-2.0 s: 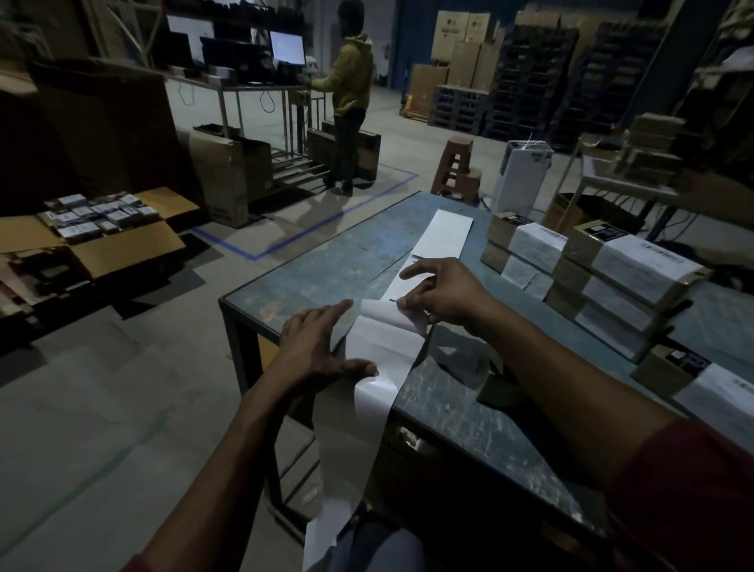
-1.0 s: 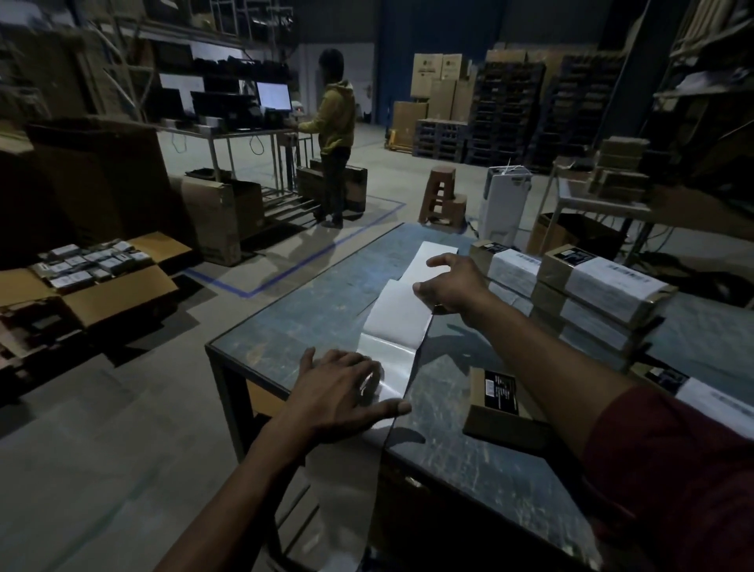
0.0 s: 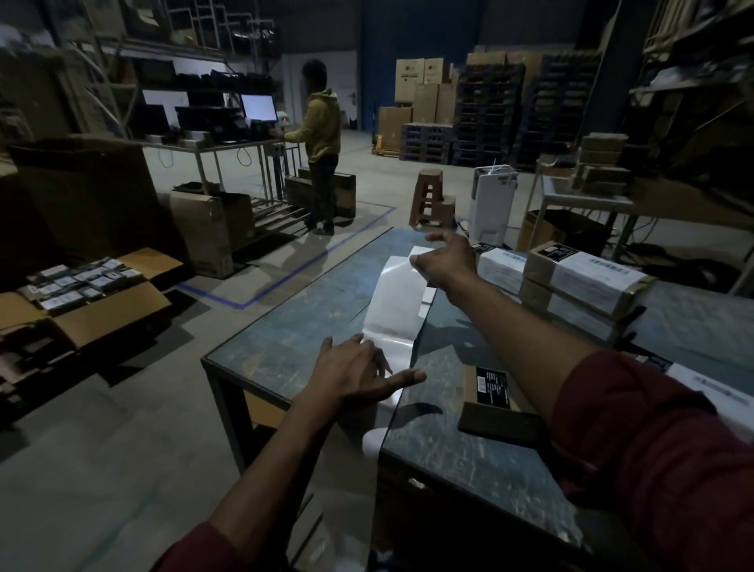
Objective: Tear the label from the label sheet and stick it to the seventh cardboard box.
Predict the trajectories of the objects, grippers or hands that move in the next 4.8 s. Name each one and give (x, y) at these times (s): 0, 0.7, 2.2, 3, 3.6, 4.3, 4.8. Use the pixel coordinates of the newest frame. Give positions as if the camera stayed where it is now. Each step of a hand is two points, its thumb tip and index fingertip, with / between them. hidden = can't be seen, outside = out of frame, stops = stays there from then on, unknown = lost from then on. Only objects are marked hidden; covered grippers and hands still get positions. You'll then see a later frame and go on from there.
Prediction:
long white label backing strip: (389, 360) (392, 382) stops
white barcode shipping label: (397, 296) (418, 280) (572, 400) (559, 402) (555, 402) stops
left hand: (422, 371)/(380, 383) (364, 277)/(402, 321) (494, 350)/(483, 332) (485, 368)/(495, 355) (494, 374)/(497, 363) (498, 382)/(512, 369) (510, 383)/(517, 371)
right hand: (409, 260)/(425, 240) (438, 272)/(444, 235) (608, 401)/(615, 404) (597, 402)/(601, 403) (593, 400)/(597, 401) (588, 397)/(593, 397) (588, 395)/(591, 395)

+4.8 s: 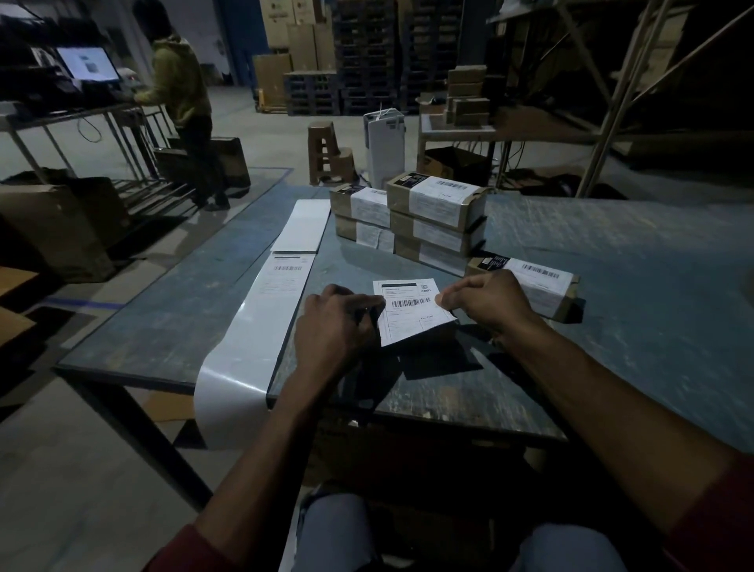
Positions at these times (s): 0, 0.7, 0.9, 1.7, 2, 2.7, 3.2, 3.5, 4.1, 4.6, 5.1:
white barcode shipping label: (411, 309) (413, 311) (414, 312) (413, 312) (413, 312) (410, 316) (410, 317) (413, 318) (412, 320) (412, 325) (414, 342)
left hand: (372, 305)/(381, 294) (369, 308)/(379, 294) (369, 307)/(379, 293) (368, 308)/(380, 296) (363, 291)/(351, 289) (397, 288)/(358, 258) (405, 292)/(357, 246) (400, 288)/(333, 239) (401, 294)/(342, 244) (401, 291)/(341, 243) (366, 306)/(343, 269)
right hand: (439, 300)/(442, 299) (436, 302)/(446, 300) (436, 302)/(447, 303) (433, 303)/(460, 307) (433, 303)/(442, 315) (422, 299)/(424, 285) (418, 297)/(421, 280) (421, 294)/(422, 279) (418, 300)/(429, 259) (406, 304)/(444, 238) (427, 292)/(449, 253)

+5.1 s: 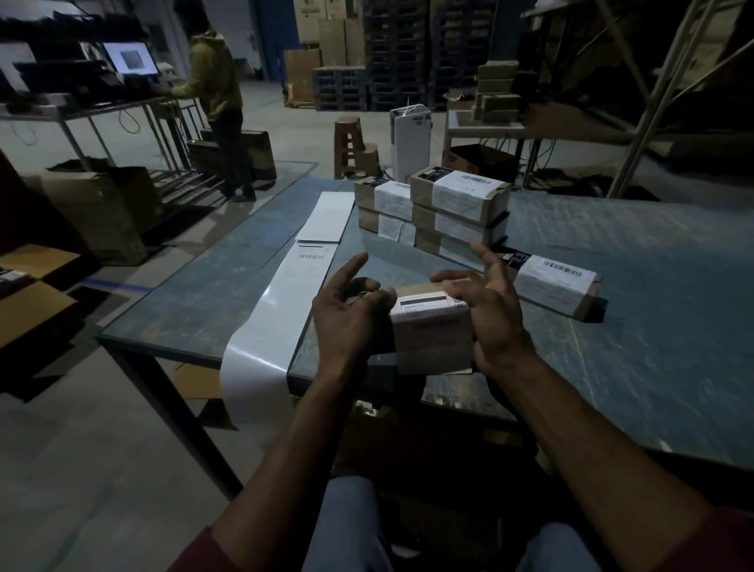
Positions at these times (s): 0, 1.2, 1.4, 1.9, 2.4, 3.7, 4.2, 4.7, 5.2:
white barcode shipping label: (431, 330) (433, 289) (434, 297) (431, 311) (430, 315) (426, 312) (438, 311) (455, 310) (521, 290)
small cardboard box with black sticker: (418, 318) (418, 298) (420, 302) (418, 312) (420, 318) (416, 315) (426, 313) (442, 315) (507, 296)
left hand: (386, 293)/(366, 256) (410, 273)/(373, 259) (413, 280)/(375, 271) (419, 285)/(382, 310) (420, 310)/(395, 316) (407, 324)/(384, 275) (401, 295)/(388, 266) (429, 294)/(411, 294) (456, 250)/(465, 261)
right hand: (446, 282)/(470, 245) (441, 259)/(436, 252) (442, 270)/(433, 268) (441, 284)/(432, 285) (432, 311)/(433, 301) (459, 339)/(441, 285) (457, 292)/(446, 290) (466, 291)/(478, 289) (525, 334)/(526, 263)

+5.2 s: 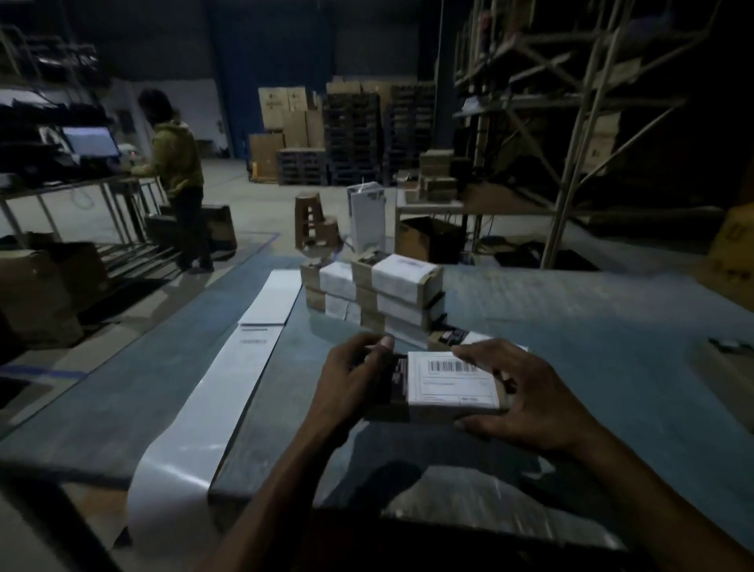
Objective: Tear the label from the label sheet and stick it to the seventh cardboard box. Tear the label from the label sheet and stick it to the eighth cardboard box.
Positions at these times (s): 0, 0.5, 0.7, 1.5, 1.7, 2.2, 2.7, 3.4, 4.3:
long white label backing strip: (212, 403) (212, 403) (212, 403) (212, 403) (212, 403) (212, 403) (212, 403) (212, 403) (215, 443)
white barcode shipping label: (450, 379) (506, 335) (494, 330) stops
small cardboard box with black sticker: (437, 386) (493, 332) (480, 329) stops
white barcode shipping label: (247, 351) (247, 351) (247, 351) (247, 351) (247, 351) (247, 351) (247, 351) (247, 351) (243, 381)
small cardboard box with black sticker: (730, 377) (730, 377) (730, 377) outside outside (687, 388) (411, 425) hidden (291, 397)
left hand: (387, 339)/(398, 349) (399, 361)/(404, 356) (398, 363)/(405, 358) (564, 418)/(547, 424) (548, 420)/(541, 433) (503, 386)/(503, 395) (289, 385)/(274, 370) (223, 406)/(222, 374) (216, 399)/(225, 390)
right hand: (458, 425)/(454, 348) (503, 366)/(516, 321) (490, 360)/(501, 318) (726, 378)/outside (740, 385)/outside (657, 404)/(689, 358) (414, 413)/(425, 368) (257, 391)/(260, 354) (234, 394)/(251, 395)

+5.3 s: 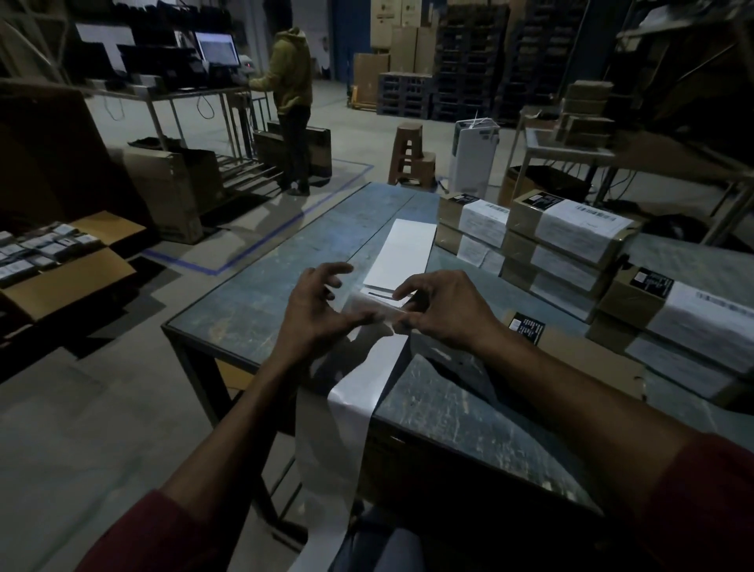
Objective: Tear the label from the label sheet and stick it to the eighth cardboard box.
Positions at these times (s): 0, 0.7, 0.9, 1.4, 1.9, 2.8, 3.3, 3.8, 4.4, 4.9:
long white label backing strip: (359, 366) (353, 365) (350, 363) (360, 351) (375, 346) (372, 345) (396, 335) stops
white barcode shipping label: (379, 307) (369, 298) (371, 296) (387, 259) (397, 238) (438, 211) (415, 257) (498, 284) (612, 322) (629, 330)
left hand: (381, 313)/(353, 271) (365, 312)/(346, 278) (360, 317)/(339, 278) (366, 324)/(341, 251) (370, 333)/(363, 298) (386, 301)/(352, 302) (386, 227)/(411, 277) (467, 269)/(474, 270) (566, 310)/(570, 308) (554, 307)/(545, 281)
right hand: (396, 326)/(394, 295) (388, 303)/(383, 283) (392, 287)/(391, 263) (406, 241)/(416, 222) (416, 205)/(426, 184) (456, 180)/(470, 161) (451, 277)/(458, 266) (577, 308)/(568, 284) (698, 317)/(683, 316) (684, 363)/(696, 354)

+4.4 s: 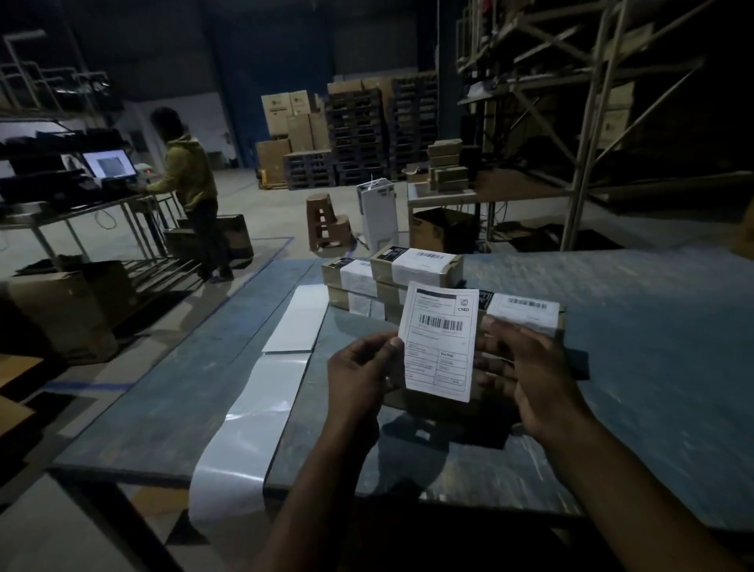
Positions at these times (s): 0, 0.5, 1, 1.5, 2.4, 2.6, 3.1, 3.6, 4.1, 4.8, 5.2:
white barcode shipping label: (439, 341) (460, 343) (458, 379) (451, 375) (448, 381) (449, 384) (448, 387) (450, 384) (449, 384) (450, 390) (447, 383)
small cardboard box with black sticker: (434, 395) (434, 395) (435, 400) (434, 404) (436, 403) (438, 405) (437, 406) (439, 408) (439, 408) (439, 413) (435, 393)
left hand: (399, 343)/(403, 339) (397, 341)/(390, 321) (412, 424)/(397, 361) (416, 432)/(397, 351) (412, 433)/(406, 356) (409, 430)/(408, 359) (408, 424)/(416, 374) (408, 424)/(417, 375) (410, 422)/(417, 375) (409, 423)/(416, 376) (405, 409)/(405, 354)
right hand: (481, 323)/(476, 325) (493, 358)/(499, 349) (490, 382)/(498, 363) (483, 379)/(491, 360) (480, 379)/(491, 357) (479, 381)/(491, 359) (480, 382)/(491, 360) (480, 385)/(490, 363) (480, 385)/(489, 361) (479, 387)/(502, 371) (453, 361)/(460, 349)

